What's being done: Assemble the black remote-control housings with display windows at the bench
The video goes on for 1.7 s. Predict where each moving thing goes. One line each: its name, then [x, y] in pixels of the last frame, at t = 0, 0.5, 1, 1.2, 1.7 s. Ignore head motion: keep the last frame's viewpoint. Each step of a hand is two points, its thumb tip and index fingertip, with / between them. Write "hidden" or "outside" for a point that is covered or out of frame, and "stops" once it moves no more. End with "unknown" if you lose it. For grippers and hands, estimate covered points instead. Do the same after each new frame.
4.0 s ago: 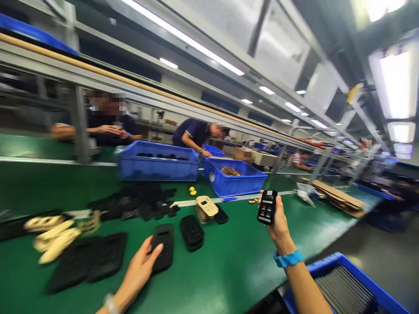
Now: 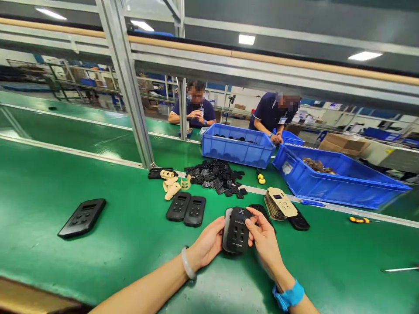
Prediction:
black remote housing with display window: [228, 231] [233, 238] stops
left hand: [229, 219]/[235, 218] [231, 221]/[235, 220] [234, 224]/[237, 219] [237, 228]/[239, 219] [243, 239]/[240, 218]

